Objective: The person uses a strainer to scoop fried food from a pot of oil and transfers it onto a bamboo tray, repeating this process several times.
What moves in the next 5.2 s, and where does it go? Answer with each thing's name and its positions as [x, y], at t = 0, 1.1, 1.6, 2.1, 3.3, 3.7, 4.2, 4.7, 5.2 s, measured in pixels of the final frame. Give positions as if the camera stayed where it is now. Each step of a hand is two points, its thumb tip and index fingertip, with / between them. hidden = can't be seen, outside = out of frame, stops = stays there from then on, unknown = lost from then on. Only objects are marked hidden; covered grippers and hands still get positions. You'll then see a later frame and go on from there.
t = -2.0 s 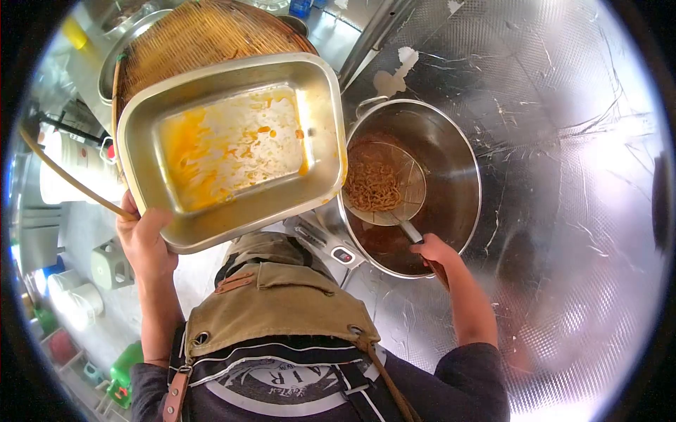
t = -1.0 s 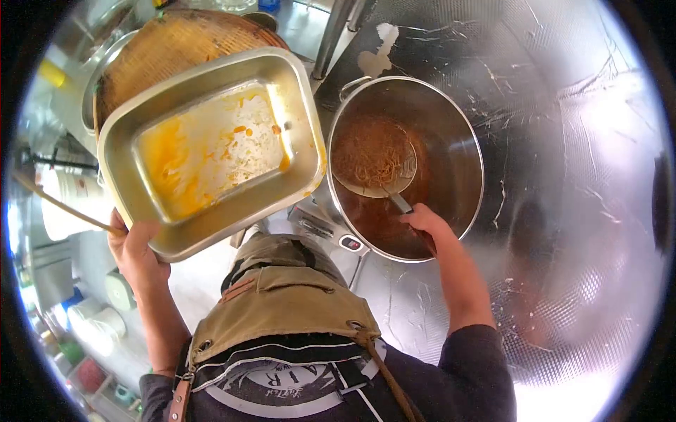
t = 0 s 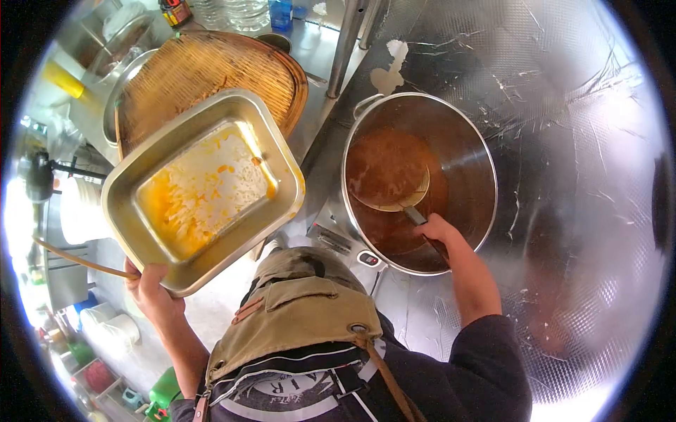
rectangular steel pan: [205, 190] [202, 190] [213, 201] [208, 214] [223, 205] [289, 187] [246, 163] [234, 173] [224, 181]
long wooden chopsticks: [84, 262] [83, 263] [106, 234] [111, 250] [94, 266] [132, 211] [101, 207] [104, 221] [104, 232]
batch of fried strips: [388, 169] [390, 168] [387, 162] [397, 168] [391, 173] [396, 185] [402, 171] [389, 171] [390, 174]
left hand: [157, 265]/[147, 245] [158, 266]/[148, 246] [180, 263]/[175, 253] [181, 276]/[175, 261] [175, 277]/[164, 255] [212, 250]/[205, 219] [183, 236]/[173, 214] [183, 247]/[168, 216] [181, 251]/[169, 222]
right hand: [415, 231]/[425, 236] [420, 232]/[429, 237] [426, 246]/[435, 249] [415, 233]/[424, 231] [419, 242]/[429, 247] [411, 236]/[419, 239] [437, 254]/[445, 254] [422, 234]/[429, 235] [421, 234]/[429, 235]

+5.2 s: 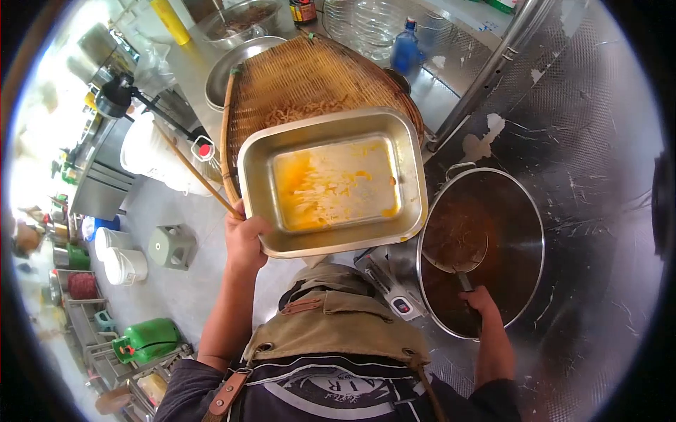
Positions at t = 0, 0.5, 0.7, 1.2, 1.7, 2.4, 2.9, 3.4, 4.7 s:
rectangular steel pan: [334, 183] [339, 184] [340, 185] [341, 187] [407, 185] [522, 239] [543, 229] [471, 146] [375, 145]
long wooden chopsticks: [195, 172] [209, 168] [207, 165] [208, 163] [291, 213] [462, 311] [501, 284] [365, 82] [204, 152]
wire strainer with wooden handle: [455, 238] [466, 236] [466, 237] [464, 234] [458, 235] [466, 249] [470, 248] [469, 242] [459, 233]
batch of fried strips: [455, 233] [471, 224] [470, 223] [468, 224] [462, 232] [465, 250] [474, 245] [469, 237] [446, 228]
left hand: [266, 224]/[265, 195] [266, 220]/[264, 192] [269, 219]/[268, 190] [270, 220]/[271, 195] [325, 210]/[320, 216] [473, 240]/[470, 242] [506, 218]/[505, 223] [403, 143]/[400, 154] [297, 169]/[294, 159]
right hand: [462, 295]/[468, 298] [467, 312]/[473, 319] [466, 313]/[471, 320] [467, 303]/[473, 310] [458, 294]/[465, 300] [461, 297]/[466, 301] [467, 298]/[468, 303] [470, 300]/[475, 305] [474, 308]/[481, 311]

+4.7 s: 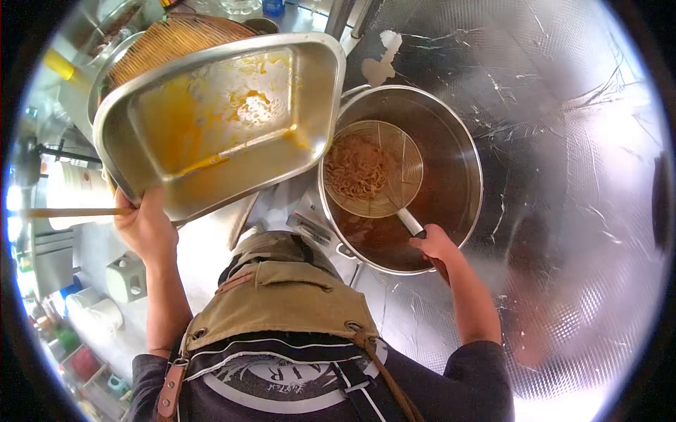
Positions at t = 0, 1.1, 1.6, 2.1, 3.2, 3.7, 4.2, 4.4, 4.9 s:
rectangular steel pan: [222, 119] [231, 125] [267, 133] [181, 157] [161, 154] [164, 155] [170, 155] [172, 156] [168, 162]
long wooden chopsticks: [74, 212] [76, 191] [122, 142] [83, 223] [83, 226] [79, 229] [85, 221] [84, 218] [83, 229]
wire strainer with wooden handle: [373, 169] [374, 170] [376, 175] [371, 172] [374, 171] [367, 183] [372, 168] stops
batch of fried strips: [357, 168] [369, 170] [370, 177] [366, 168] [371, 168] [366, 174] [369, 163] [371, 159] [369, 168]
left hand: [153, 182]/[147, 173] [169, 193]/[160, 171] [200, 189]/[195, 163] [143, 231]/[135, 213] [137, 234]/[129, 218] [136, 231]/[126, 213] [140, 228]/[132, 211] [139, 227]/[131, 208] [136, 233]/[129, 216]
right hand: [412, 242]/[422, 242] [408, 237]/[418, 241] [414, 235]/[423, 237] [404, 229]/[412, 232] [397, 229]/[408, 234] [390, 237]/[401, 240] [396, 230]/[405, 238] [402, 239]/[411, 245] [392, 227]/[402, 231]

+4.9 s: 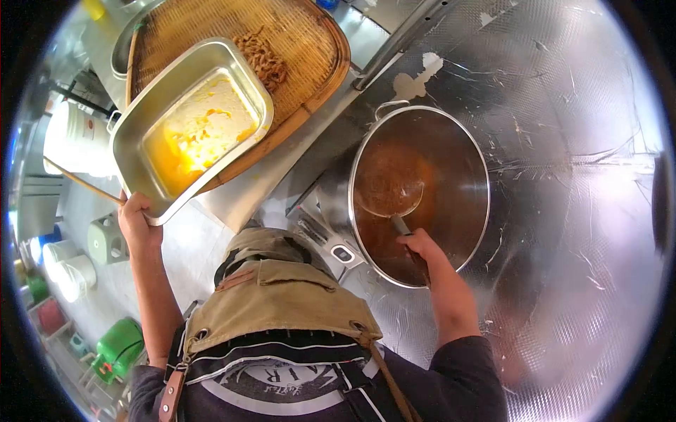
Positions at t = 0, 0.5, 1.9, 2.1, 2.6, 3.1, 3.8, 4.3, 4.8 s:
rectangular steel pan: [195, 129] [205, 129] [204, 130] [207, 130] [209, 126] [210, 132] [214, 130] [213, 125] [206, 132]
long wooden chopsticks: [82, 183] [85, 170] [85, 176] [83, 172] [79, 144] [79, 126] [70, 120] [67, 128] [64, 119]
wire strainer with wooden handle: [389, 183] [391, 184] [382, 178] [389, 180] [419, 199] [414, 216] [442, 215] [431, 218] [413, 213]
batch of fried strips: [388, 179] [387, 175] [382, 173] [382, 174] [412, 183] [399, 228] [426, 225] [417, 228] [398, 222]
left hand: [144, 200]/[139, 178] [148, 194]/[145, 172] [146, 197]/[141, 176] [147, 198]/[141, 175] [138, 184]/[138, 161] [134, 178]/[137, 152] [130, 179]/[133, 151] stops
right hand: [399, 240]/[407, 247] [405, 253]/[414, 261] [396, 236]/[403, 243] [404, 252]/[411, 260] [401, 303]/[406, 310] [369, 322]/[375, 327] [361, 327]/[369, 330] [358, 326]/[366, 326] [349, 318]/[357, 319]

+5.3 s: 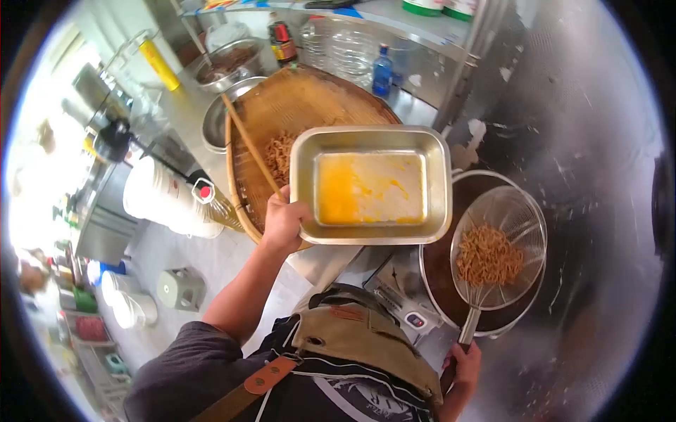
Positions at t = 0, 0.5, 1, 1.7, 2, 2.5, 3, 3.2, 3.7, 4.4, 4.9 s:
rectangular steel pan: [371, 187] [351, 181] [228, 124] [225, 138] [221, 136] [235, 126] [231, 122] [206, 126] [165, 184] [166, 189] [175, 181]
long wooden chopsticks: [251, 146] [253, 152] [142, 166] [149, 180] [149, 181] [151, 170] [147, 165] [129, 177] [110, 245] [112, 248] [121, 243]
wire strainer with wooden handle: [499, 248] [505, 249] [502, 250] [500, 250] [497, 252] [493, 253] [492, 238] [471, 164] [330, 133] [303, 161] [308, 99]
batch of fried strips: [489, 256] [480, 261] [474, 257] [494, 258] [491, 258] [470, 255] [460, 242] [410, 171] [274, 166] [263, 168] [263, 168]
left hand: [309, 212]/[314, 191] [303, 209]/[305, 190] [203, 174]/[195, 169] [199, 189]/[192, 192] [198, 186]/[193, 186] [206, 175]/[197, 172] [200, 169]/[190, 169] [179, 176]/[171, 174] [152, 233]/[148, 230] [153, 238]/[147, 236] [164, 236]/[161, 230]
right hand: [456, 346]/[458, 345] [460, 347]/[460, 354] [458, 344]/[461, 347] [458, 340]/[459, 345] [459, 342]/[459, 348] [456, 346]/[459, 348] [461, 348]/[463, 353] [458, 322]/[463, 322] [400, 248]/[409, 247] [392, 225]/[398, 216] [394, 178]/[402, 172]

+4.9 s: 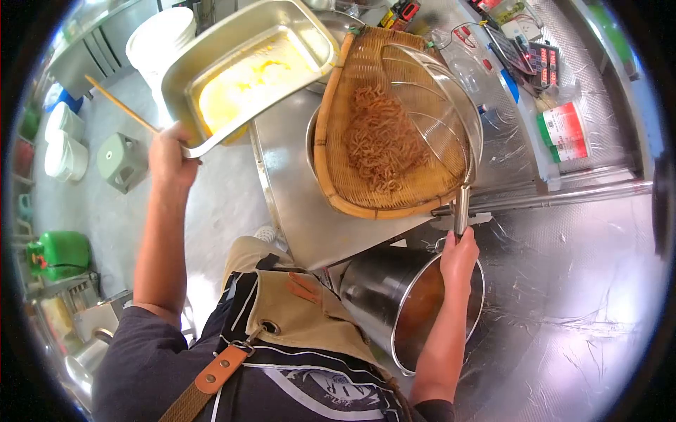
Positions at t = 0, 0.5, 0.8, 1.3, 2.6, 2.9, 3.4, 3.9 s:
rectangular steel pan: [251, 74] [353, 95] [352, 100] [348, 96] [320, 69] [329, 89] [402, 143] [373, 171]
long wooden chopsticks: [121, 104] [242, 83] [249, 102] [226, 94] [197, 81] [213, 73] [322, 63] [292, 109]
wire strainer with wooden handle: [435, 114] [468, 136] [466, 132] [455, 132] [437, 117] [505, 183] [472, 323] [432, 287]
left hand: [189, 131]/[187, 119] [291, 128]/[289, 116] [295, 142]/[302, 135] [284, 135]/[291, 126] [257, 124]/[266, 111] [258, 112]/[250, 106] [336, 146]/[338, 125] [311, 180]/[313, 160]
right hand: [452, 233]/[460, 232] [443, 240]/[445, 247] [440, 247]/[440, 251] [434, 257]/[435, 259] [445, 241]/[449, 241] [445, 305]/[446, 298] [433, 384]/[438, 379] [416, 314]/[420, 318]

